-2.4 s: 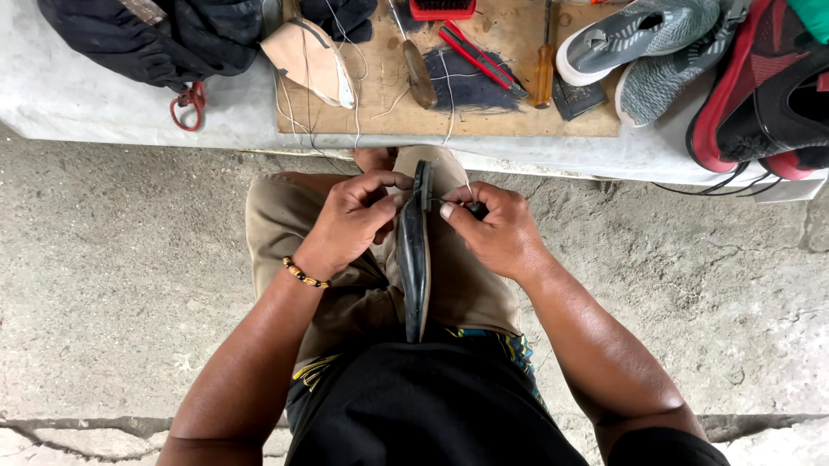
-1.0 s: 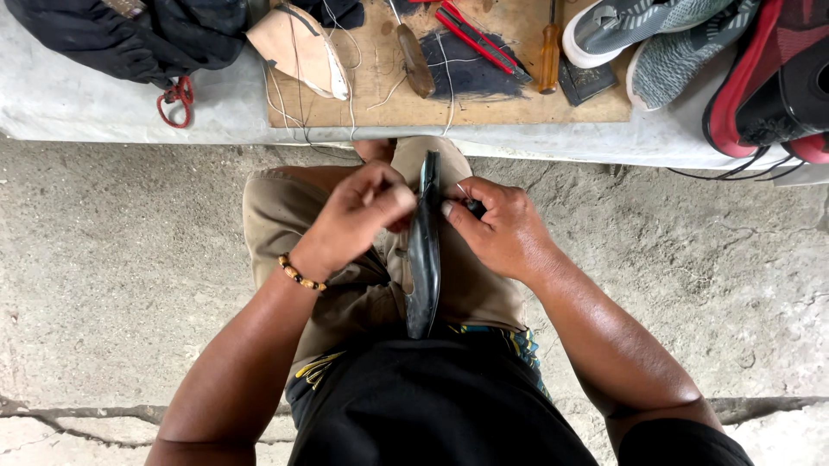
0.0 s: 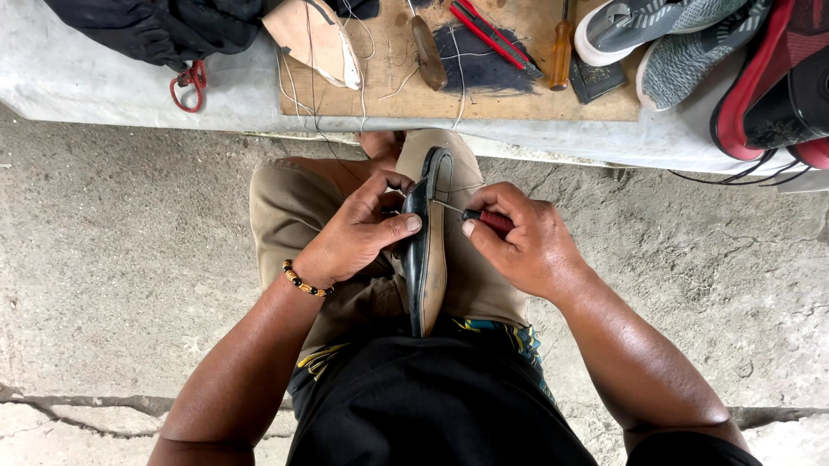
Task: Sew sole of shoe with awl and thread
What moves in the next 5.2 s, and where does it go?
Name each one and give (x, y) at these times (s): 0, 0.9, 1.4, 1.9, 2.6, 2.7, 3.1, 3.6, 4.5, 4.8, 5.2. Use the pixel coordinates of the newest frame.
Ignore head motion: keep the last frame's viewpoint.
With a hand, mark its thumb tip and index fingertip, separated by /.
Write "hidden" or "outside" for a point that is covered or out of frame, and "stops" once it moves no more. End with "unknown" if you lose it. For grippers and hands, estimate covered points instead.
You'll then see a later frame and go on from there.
black leather flat shoe: (426, 243) (433, 243) (437, 242) (439, 246) (439, 244) (438, 243) (445, 244) (443, 245) (445, 242) (429, 240) (432, 242)
red-handled awl: (491, 221) (504, 206) (495, 200) (487, 206) (486, 200) (492, 197) (489, 196) (496, 198) (507, 200) (489, 219) (470, 214)
left hand: (419, 216)/(416, 193) (439, 203)/(435, 190) (447, 209)/(437, 197) (448, 210)/(438, 195) (445, 202)/(442, 188) (440, 200)/(436, 179) (412, 203)/(418, 203) (427, 214)/(439, 204) (438, 197)/(449, 189) (427, 187)/(424, 202) (416, 187)/(411, 218)
right hand: (473, 226)/(471, 208) (493, 215)/(488, 199) (481, 209)/(478, 196) (470, 209)/(472, 195) (466, 208)/(469, 189) (468, 208)/(472, 187) (469, 204)/(467, 195) (468, 196)/(475, 211) (468, 192)/(503, 218) (489, 178)/(472, 198) (426, 226)/(452, 215)

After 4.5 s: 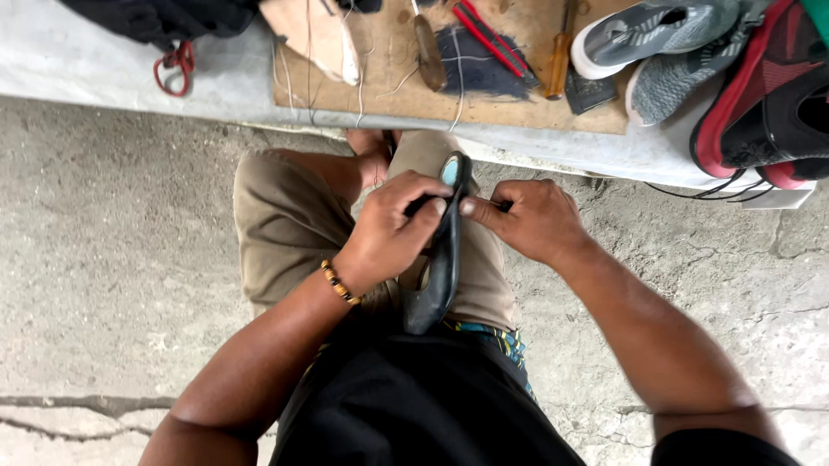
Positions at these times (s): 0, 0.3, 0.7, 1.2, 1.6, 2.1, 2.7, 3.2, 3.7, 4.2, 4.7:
black leather flat shoe: (443, 246) (426, 243) (428, 245) (422, 243) (431, 243) (421, 240) (415, 237) (412, 237) (414, 237) (417, 243) (417, 246)
red-handled awl: (503, 206) (487, 224) (469, 220) (466, 217) (482, 206) (494, 201) (544, 223) (520, 203) (548, 193) (479, 207) (471, 210)
thin dark sewing thread: hidden (465, 183) (462, 179) (454, 183) (448, 187) (452, 191) (480, 178) (478, 165) (481, 166) (439, 195) (436, 202)
left hand: (438, 201)/(450, 193) (427, 190)/(423, 205) (415, 190)/(408, 220) (321, 166)/(315, 145) (448, 214)/(428, 164) (425, 213)/(417, 175) (412, 202)/(406, 168) (403, 200)/(394, 175) (407, 203)/(397, 179) (406, 187)/(413, 188) (379, 226)/(415, 195)
right hand: (466, 197)/(497, 224) (488, 184)/(469, 203) (422, 229)/(448, 218) (430, 221)/(443, 217) (460, 204)/(458, 184) (467, 198)/(463, 181) (547, 191)/(526, 183) (499, 199)/(490, 181) (531, 185)/(538, 154) (448, 205)/(450, 199) (440, 202)/(440, 200)

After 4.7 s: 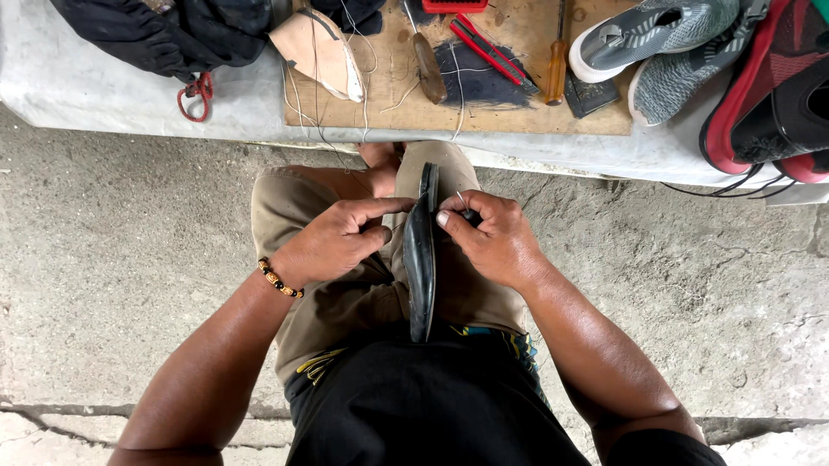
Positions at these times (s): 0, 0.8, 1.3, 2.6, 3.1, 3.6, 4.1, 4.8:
black leather flat shoe: (421, 252) (421, 239) (424, 251) (423, 249) (422, 250) (423, 249) (440, 254) (438, 248)
red-handled awl: (470, 216) (492, 178) (531, 32) (522, 42) stops
brown wooden-handled awl: (429, 69) (429, 69) (429, 69) (512, 252) (503, 247) (503, 245) (528, 237) (514, 220)
thin dark sewing thread: (438, 210) hidden hidden (464, 195) stops
left hand: (384, 235)/(418, 203) (423, 211)/(410, 219) (426, 222)/(415, 222) (423, 243)/(415, 216) (420, 244)/(416, 214) (423, 247)/(418, 217) (446, 237)/(440, 223) (446, 232)/(455, 212)
right hand: (442, 209)/(442, 208) (483, 192)/(477, 167) (516, 44)/(529, 1) (496, 256)/(476, 224) (483, 247)/(467, 221) (485, 250)/(470, 226) (519, 239)/(489, 219) (510, 236)/(466, 210)

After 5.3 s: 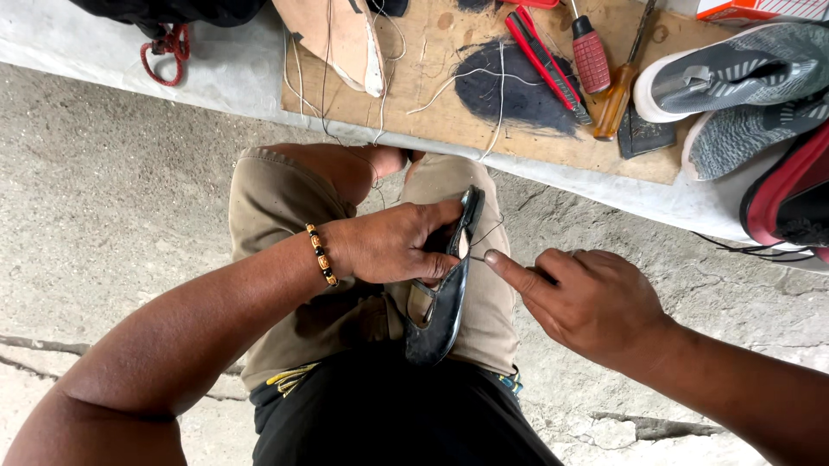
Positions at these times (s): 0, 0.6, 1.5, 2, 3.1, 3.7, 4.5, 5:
black leather flat shoe: (447, 278) (448, 276) (454, 291) (457, 289) (430, 280) (430, 277) (442, 282) (442, 276)
brown wooden-handled awl: (539, 273) (524, 272) (513, 261) (507, 255) (520, 295) (523, 307) (541, 305) (526, 288)
left hand: (460, 262)/(471, 235) (465, 264)/(471, 238) (484, 298)/(452, 241) (491, 298)/(460, 241) (421, 264)/(426, 241) (420, 266)/(424, 242) (456, 278)/(446, 251) (434, 272)/(436, 250)
right hand: (527, 283)/(487, 250) (519, 281)/(488, 262) (488, 255)/(490, 272) (488, 259)/(498, 269) (509, 301)/(488, 266) (502, 302)/(485, 274) (537, 308)/(497, 273) (528, 299)/(489, 276)

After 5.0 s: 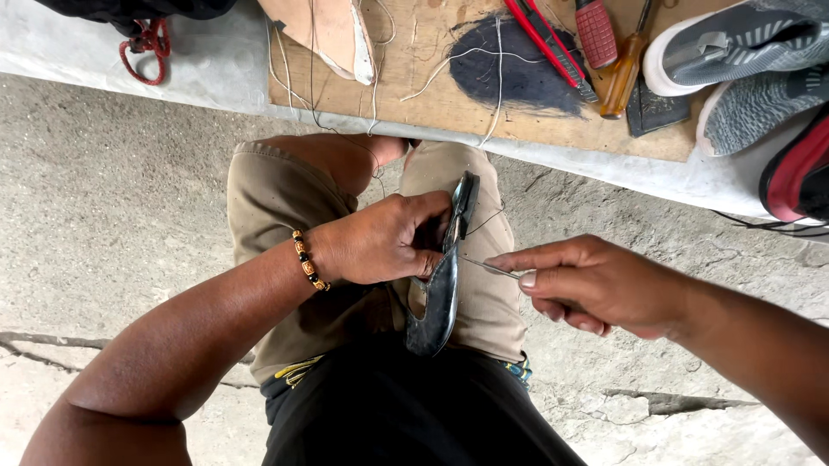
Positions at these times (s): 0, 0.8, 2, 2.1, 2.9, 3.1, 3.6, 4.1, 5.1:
black leather flat shoe: (442, 267) (441, 267) (451, 266) (448, 266) (443, 266) (442, 269) (442, 267) (451, 282) (445, 276)
brown wooden-handled awl: (528, 276) (535, 275) (556, 272) (552, 273) (517, 284) (535, 277) (526, 266) (551, 254) (550, 265)
left hand: (433, 262)/(434, 240) (433, 262)/(432, 242) (447, 264)/(448, 241) (443, 262)/(445, 240) (451, 261)/(459, 227) (437, 268)/(438, 242) (438, 261)/(433, 241) (459, 254)/(441, 237) (458, 268)/(447, 221)
right hand: (530, 288)/(490, 265) (530, 298)/(489, 260) (543, 292)/(508, 262) (543, 288)/(504, 260) (521, 291)/(491, 272) (526, 294)/(483, 263) (517, 291)/(479, 254) (532, 266)/(501, 234) (585, 208)/(571, 191)

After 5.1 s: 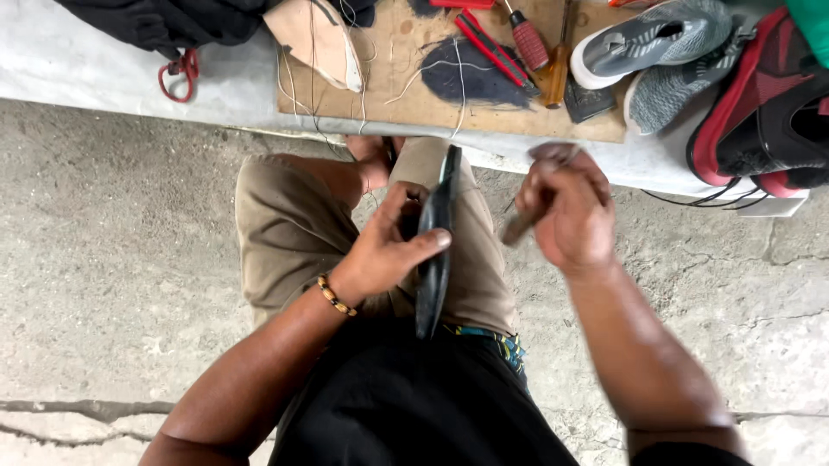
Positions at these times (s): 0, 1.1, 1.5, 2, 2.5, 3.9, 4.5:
brown wooden-handled awl: (525, 220) (510, 260) (514, 260) (533, 259) (520, 244) (517, 240) (513, 255)
left hand: (447, 231)/(434, 197) (414, 234)/(416, 211) (413, 229)/(417, 210) (444, 240)/(439, 219) (433, 245)/(429, 226) stops
right hand: (545, 165)/(532, 155) (489, 258)/(471, 231) (494, 257)/(474, 233) (522, 260)/(490, 238) (517, 257)/(481, 232) (508, 258)/(471, 232) (503, 260)/(470, 247)

